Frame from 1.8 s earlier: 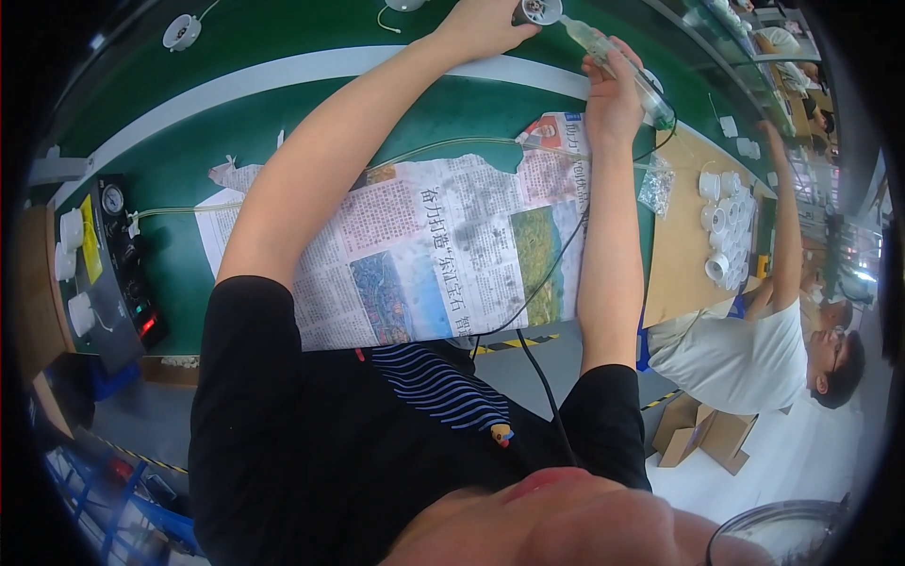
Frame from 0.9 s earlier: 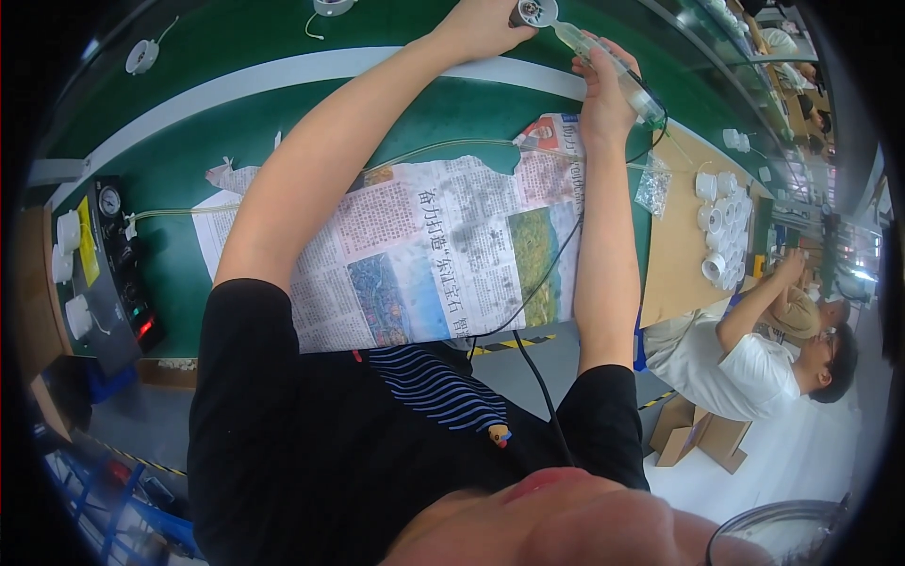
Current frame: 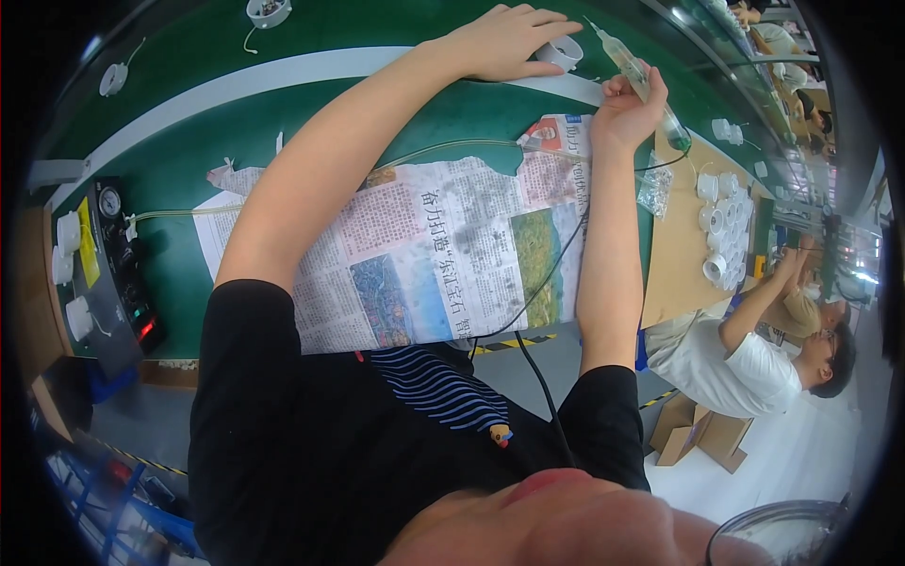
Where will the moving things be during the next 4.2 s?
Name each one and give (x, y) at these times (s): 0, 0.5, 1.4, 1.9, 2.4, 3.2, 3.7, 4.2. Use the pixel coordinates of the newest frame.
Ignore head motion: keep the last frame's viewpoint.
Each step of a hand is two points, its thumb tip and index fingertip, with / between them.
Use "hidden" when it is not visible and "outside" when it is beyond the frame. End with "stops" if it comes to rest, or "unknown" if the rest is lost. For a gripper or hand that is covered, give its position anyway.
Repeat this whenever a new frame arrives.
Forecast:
clear glue dispenser syringe: (639, 82) (611, 70) (612, 73) (612, 72) (610, 72) (613, 71) (633, 77) (632, 78)
white round lamp socket: (560, 54) (532, 6) (532, 14) (533, 13) (530, 11) (517, 2) outside outside
left hand: (547, 67)/(568, 35) (537, 19)/outside (539, 35)/(543, 4) (539, 33)/(544, 3) (535, 32)/(540, 2) (513, 18)/outside (543, 40)/(562, 18) (540, 52)/(535, 42)
right hand: (657, 74)/(638, 62) (606, 53)/(603, 39) (596, 52)/(601, 45) (594, 51)/(600, 45) (590, 50)/(598, 41) (600, 51)/(602, 42) (635, 62)/(628, 53) (634, 62)/(627, 56)

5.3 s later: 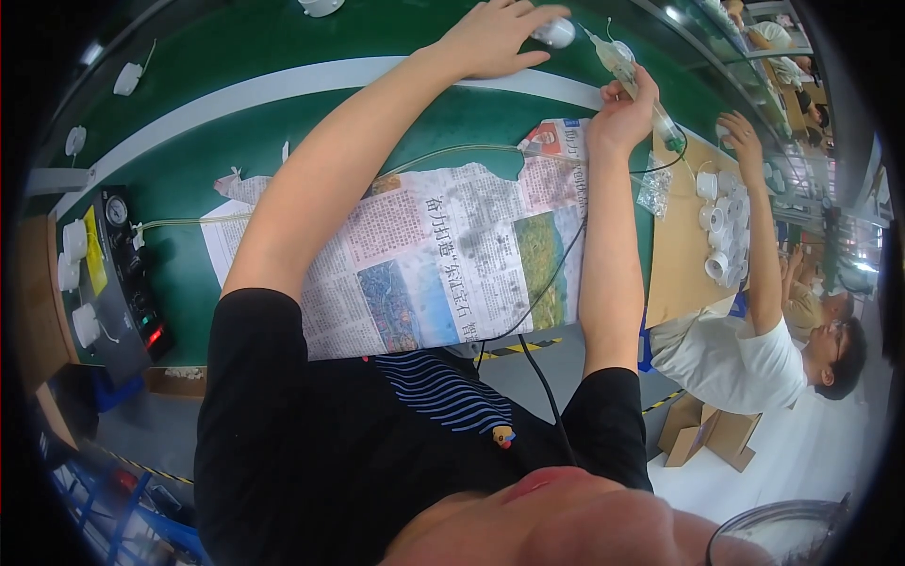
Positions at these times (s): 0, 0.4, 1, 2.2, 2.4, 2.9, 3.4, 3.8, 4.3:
clear glue dispenser syringe: (636, 88) (615, 78) (608, 77) (604, 77) (606, 78) (622, 81) stops
white round lamp socket: (556, 31) (525, 14) (534, 26) (530, 26) hidden hidden hidden hidden hidden
white round lamp socket: (621, 55) (621, 55) (621, 55) (621, 55) (621, 55) (621, 55) (524, 20) (531, 25) (522, 24)
left hand: (537, 57)/(564, 22) (520, 28)/outside (530, 37)/(542, 9) (531, 41)/(537, 9) unknown
right hand: (641, 71)/(632, 65) (616, 59)/(611, 53) (587, 55)/(590, 43) (584, 56)/(587, 49) (588, 55)/(590, 48) (615, 61)/(613, 53) (623, 64)/(614, 56) stops

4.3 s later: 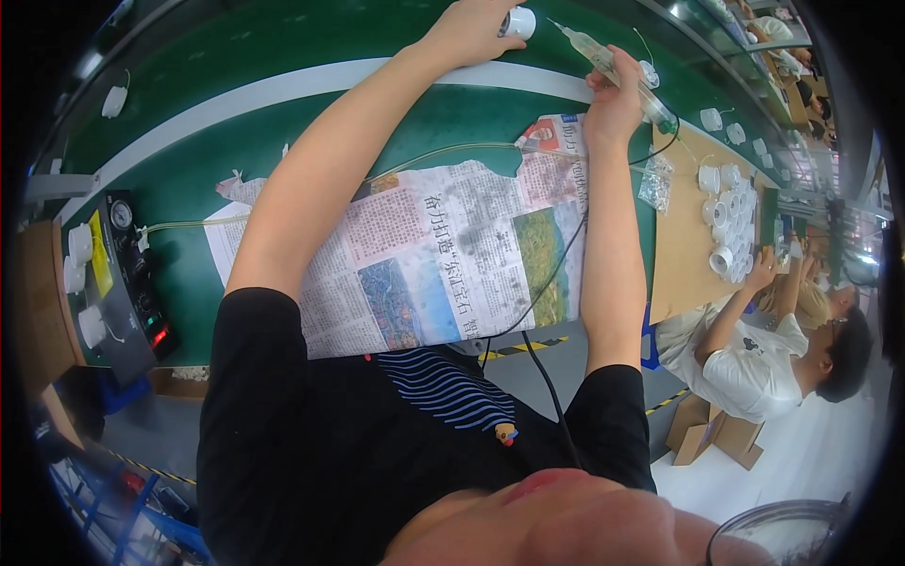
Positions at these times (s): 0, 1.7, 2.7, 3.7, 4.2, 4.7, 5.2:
clear glue dispenser syringe: (622, 79) (604, 77) (633, 82) (624, 73) (604, 71) (604, 74) (629, 76)
white round lamp socket: (518, 23) hidden (270, 22) stops
white round lamp socket: (646, 75) (646, 75) (536, 36) (528, 22) (528, 19) (529, 22) (453, 4)
right hand: (621, 59)/(610, 50) (579, 54)/(583, 46) (634, 63)/(627, 53) (616, 57)/(616, 46) (578, 53)/(591, 42) (580, 54)/(594, 47) (626, 61)/(624, 52)

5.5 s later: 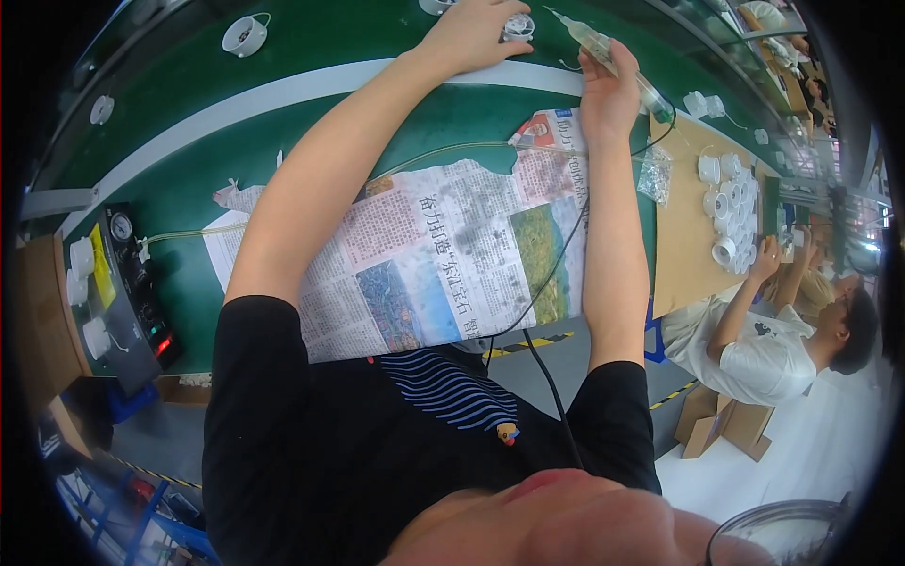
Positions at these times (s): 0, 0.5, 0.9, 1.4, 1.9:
left hand: (524, 46)/(527, 13) (520, 21)/outside (524, 36)/(519, 10) (514, 40)/(525, 6) (512, 35)/(525, 3)
right hand: (619, 52)/(615, 43) (607, 49)/(605, 40) (611, 51)/(611, 42) (577, 45)/(586, 38) (575, 46)/(587, 40)

